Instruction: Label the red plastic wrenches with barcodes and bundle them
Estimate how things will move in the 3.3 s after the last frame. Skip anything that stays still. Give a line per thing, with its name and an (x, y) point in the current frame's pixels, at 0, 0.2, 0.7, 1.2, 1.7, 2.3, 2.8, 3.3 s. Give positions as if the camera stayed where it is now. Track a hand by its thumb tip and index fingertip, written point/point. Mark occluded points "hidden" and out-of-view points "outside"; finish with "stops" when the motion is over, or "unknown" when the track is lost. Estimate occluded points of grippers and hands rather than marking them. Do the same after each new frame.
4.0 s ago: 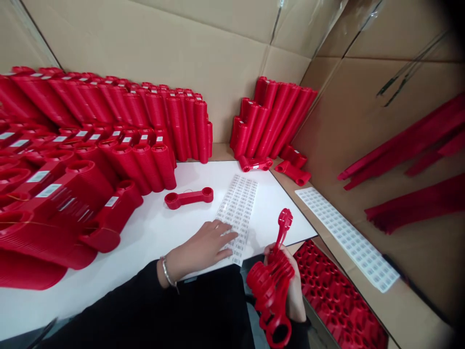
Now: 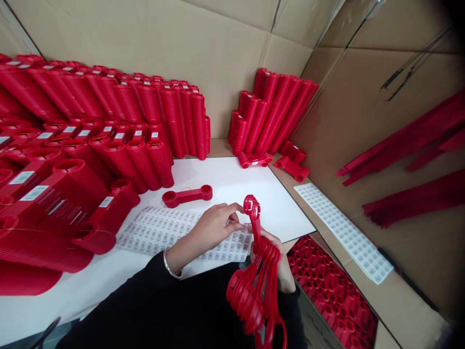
white barcode sticker sheet: (185, 238) (184, 240) (186, 236) (185, 236) (185, 237) (191, 242) stops
bunch of red plastic wrenches: hidden (256, 277) (260, 276) (256, 281) (256, 283) (259, 277) (264, 275) (268, 280)
left hand: (242, 225)/(244, 220) (240, 226)/(242, 214) (233, 225)/(238, 212) (237, 227)/(244, 212) (242, 228)/(245, 211) (228, 229)/(234, 213) (229, 226)/(234, 212) (231, 225)/(233, 210)

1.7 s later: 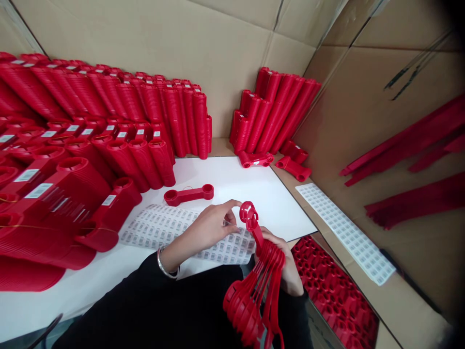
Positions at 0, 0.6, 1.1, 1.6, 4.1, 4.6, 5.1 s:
white barcode sticker sheet: (187, 236) (192, 241) (195, 241) (196, 240) (204, 247) (203, 248) (205, 251)
bunch of red plastic wrenches: (258, 283) (261, 276) (266, 275) (270, 280) hidden (277, 277) (279, 277)
left hand: (243, 228)/(246, 211) (230, 229)/(236, 213) (231, 226)/(235, 212) (233, 224)/(235, 210) (208, 232)/(211, 213) (208, 234)/(207, 218) (208, 235)/(205, 223)
right hand: (259, 246)/(254, 234) (266, 243)/(258, 233) (269, 243)/(262, 232) (270, 243)/(265, 233) unknown

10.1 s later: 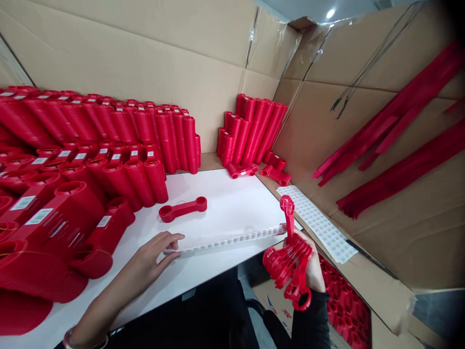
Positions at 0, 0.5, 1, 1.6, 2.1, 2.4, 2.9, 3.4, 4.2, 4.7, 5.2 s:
white barcode sticker sheet: (227, 241) (223, 247) (207, 248) (201, 242) (183, 235) (218, 237) (211, 224) stops
bunch of red plastic wrenches: hidden hidden (259, 229) (258, 257) (249, 248) (244, 243) (246, 222) (203, 245) (196, 246) (195, 250) (196, 255)
left hand: (179, 250)/(183, 239) (171, 241)/(170, 229) (170, 227)/(168, 223) (245, 221)/(246, 224) (249, 220)/(250, 225) (244, 210)/(241, 212) (206, 210)/(201, 210) (198, 218)/(194, 218) (196, 217)/(193, 218) (197, 218)/(196, 219) (202, 219)/(197, 202)

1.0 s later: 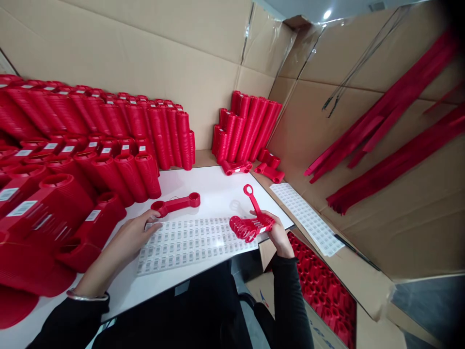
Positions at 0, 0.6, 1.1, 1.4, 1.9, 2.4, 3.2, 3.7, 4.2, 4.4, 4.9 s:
white barcode sticker sheet: (200, 242) (194, 237) (175, 230) (209, 232) (204, 219) stops
bunch of red plastic wrenches: (251, 224) (249, 250) (241, 242) (236, 237) (238, 217) (194, 239) (187, 239) (186, 242) (187, 247) (185, 252) (195, 243)
small barcode label: hidden hidden hidden hidden hidden (188, 214) (189, 214) (191, 213) (191, 214) (188, 217) (199, 217)
left hand: (162, 222)/(161, 219) (238, 216)/(239, 220) (241, 215)/(243, 220) (236, 205)/(234, 208) (197, 204)/(193, 205) (189, 212)/(186, 212) (187, 211)/(184, 212) (189, 211)/(187, 213) (193, 213)/(188, 197) (182, 203)/(180, 192) (170, 202)/(171, 193)
right hand: (262, 219)/(256, 212) (258, 234)/(251, 229) unknown

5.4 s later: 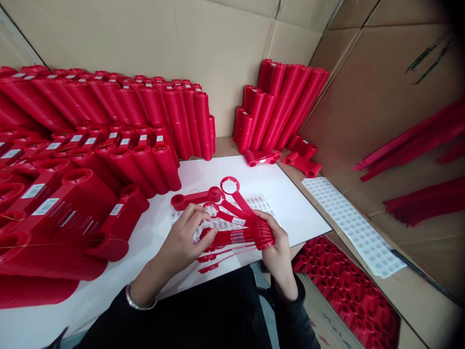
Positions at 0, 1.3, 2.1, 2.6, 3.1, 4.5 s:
bunch of red plastic wrenches: (236, 236) (250, 262) (248, 251) (240, 253) (265, 235) (251, 230)
left hand: (210, 223)/(211, 220) (231, 249)/(235, 257) (241, 286)/(240, 261) (234, 220)/(233, 226) (250, 197)/(254, 196) (270, 198)/(262, 203)
right hand: (257, 230)/(249, 212) (266, 242)/(259, 229) (258, 238)/(250, 226) (255, 242)/(246, 226) (283, 234)/(276, 218) (272, 225)/(265, 202)

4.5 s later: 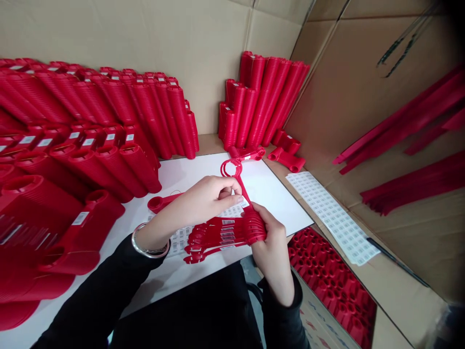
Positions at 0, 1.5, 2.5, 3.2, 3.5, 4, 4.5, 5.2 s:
bunch of red plastic wrenches: (227, 231) (232, 229) (230, 228) (227, 230) (228, 234) (221, 246) (222, 255) (243, 237)
small barcode label: (242, 201) (244, 198) (245, 197) (243, 196) (244, 196) (237, 199) (238, 203) (252, 207)
left hand: (244, 198)/(237, 203) (238, 195)/(239, 205) (241, 194)/(239, 202) (244, 193)/(241, 199) (247, 203)/(242, 195) (251, 201)/(240, 179) (250, 200)/(246, 167) (232, 180)/(235, 169)
right hand: (249, 224)/(241, 201) (250, 223)/(240, 199) (251, 220)/(241, 196) (250, 222)/(239, 199) (250, 221)/(242, 198) (248, 231)/(238, 205) (248, 234)/(237, 212) (265, 228)/(259, 208)

